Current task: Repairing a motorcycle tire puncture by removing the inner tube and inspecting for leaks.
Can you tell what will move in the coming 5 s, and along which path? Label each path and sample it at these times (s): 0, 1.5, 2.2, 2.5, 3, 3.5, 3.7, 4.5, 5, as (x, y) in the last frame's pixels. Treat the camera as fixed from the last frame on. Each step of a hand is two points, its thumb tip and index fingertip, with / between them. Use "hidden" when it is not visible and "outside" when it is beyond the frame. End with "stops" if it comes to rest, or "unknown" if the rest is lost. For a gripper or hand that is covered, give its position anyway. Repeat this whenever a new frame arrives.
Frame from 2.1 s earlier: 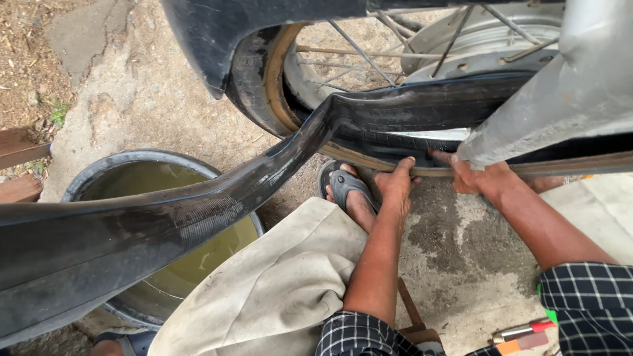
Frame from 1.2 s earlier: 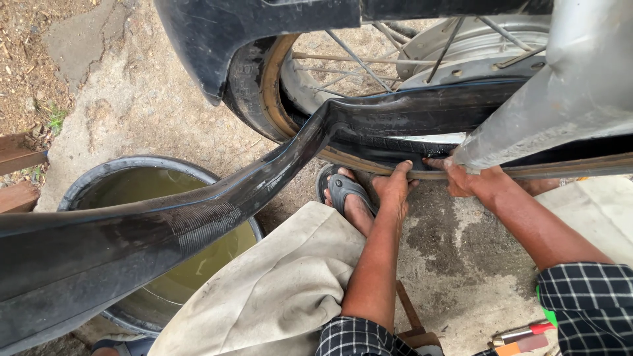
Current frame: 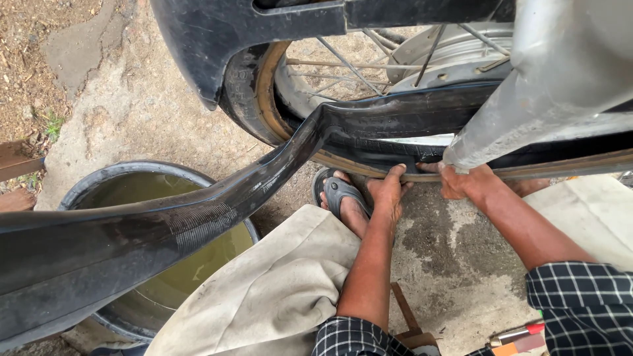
left hand: (402, 165)/(392, 166) (405, 161)/(394, 165) (368, 129)/(337, 162) (373, 122)/(347, 147) (378, 135)/(367, 142) (382, 140)/(371, 142) (381, 141)/(376, 142) (383, 143)/(375, 147) (382, 146)/(374, 149)
right hand: (463, 169)/(452, 166) (432, 181)/(418, 144) (445, 170)/(437, 151) (454, 177)/(450, 158) (463, 150)/(465, 150) (439, 155)/(439, 151) (426, 161)/(426, 156) (420, 156)/(423, 147) (425, 169)/(427, 158)

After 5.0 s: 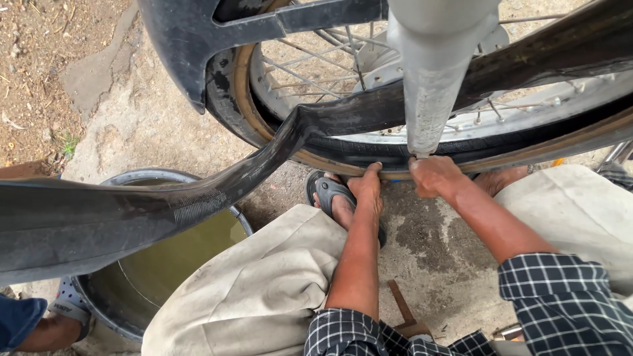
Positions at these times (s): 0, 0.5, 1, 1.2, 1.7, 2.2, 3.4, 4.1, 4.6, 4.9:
left hand: (378, 161)/(371, 165) (378, 159)/(371, 165) (380, 153)/(373, 160) (380, 151)/(373, 158) (382, 148)/(375, 158) (387, 141)/(384, 153) (387, 140)/(384, 153) (386, 149)/(380, 155) stops
right hand: (421, 181)/(422, 171) (444, 165)/(442, 146) (470, 159)/(453, 165) (466, 159)/(458, 164) (501, 165)/(489, 166) (572, 231)/(561, 201) (530, 204)/(519, 177) (459, 199)/(458, 183) (437, 164)/(438, 158) (416, 171)/(417, 162)

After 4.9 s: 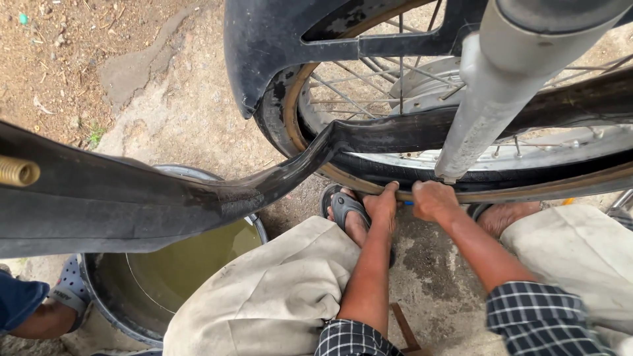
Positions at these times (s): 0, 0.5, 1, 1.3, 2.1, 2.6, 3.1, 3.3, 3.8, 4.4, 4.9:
right hand: (421, 205)/(423, 196) (432, 205)/(434, 205) (432, 203)/(426, 191) (430, 206)/(422, 188) (437, 249)/(427, 232) (444, 203)/(450, 205) (413, 208)/(417, 189) (416, 201)/(420, 180) (435, 211)/(436, 188) (428, 206)/(432, 190) (445, 206)/(450, 205)

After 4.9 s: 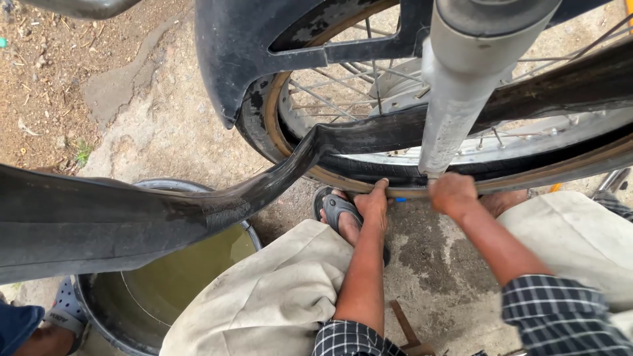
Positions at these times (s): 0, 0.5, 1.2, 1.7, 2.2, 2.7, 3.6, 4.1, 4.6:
left hand: (385, 178)/(380, 186) (384, 178)/(378, 185) (382, 181)/(377, 188) (379, 171)/(385, 189) (436, 179)/(425, 183) (301, 295)/(273, 237) (284, 265)/(260, 210) (307, 291)/(292, 221) (316, 284)/(294, 220)
right hand: (440, 198)/(446, 196) (444, 191)/(447, 190) (415, 204)/(410, 188) (433, 233)/(435, 210) (456, 212)/(455, 196) (332, 226)/(308, 203) (278, 222)/(270, 204) (399, 184)/(397, 179) (371, 187)/(373, 154)

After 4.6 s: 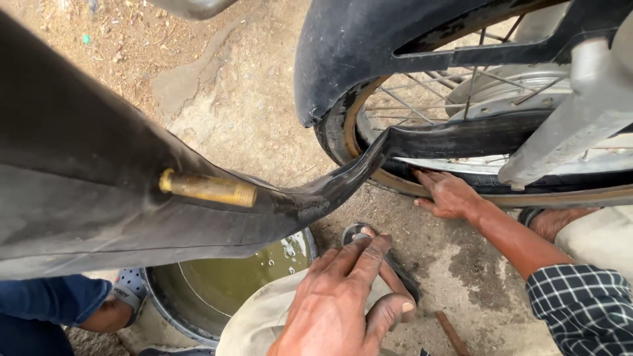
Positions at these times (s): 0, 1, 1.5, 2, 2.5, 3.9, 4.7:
left hand: (403, 307)/(374, 240) (404, 305)/(375, 236) (411, 303)/(379, 235) (444, 284)/(400, 203) (422, 310)/(400, 235) (427, 314)/(404, 237) (432, 313)/(393, 219)
right hand: (415, 202)/(419, 168) (451, 222)/(442, 209) (406, 197)/(406, 161) (422, 204)/(423, 173) (457, 206)/(453, 188) (451, 190)/(456, 168) (450, 204)/(465, 176)

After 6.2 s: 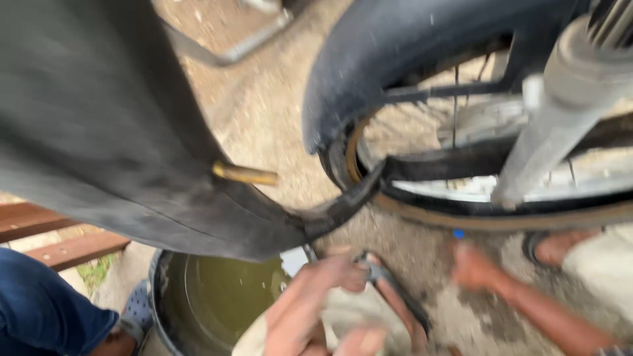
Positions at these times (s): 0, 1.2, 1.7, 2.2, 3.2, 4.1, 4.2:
left hand: (365, 340)/(343, 263) (416, 316)/(395, 245) (414, 320)/(393, 247) (424, 323)/(400, 236) (407, 313)/(384, 267) (432, 301)/(427, 227) (438, 328)/(440, 234)
right hand: (447, 244)/(441, 233) (460, 222)/(460, 196) (461, 219)/(461, 193) (428, 214)/(436, 192) (473, 274)/(443, 259) (445, 212)/(443, 182) (459, 226)/(457, 205)

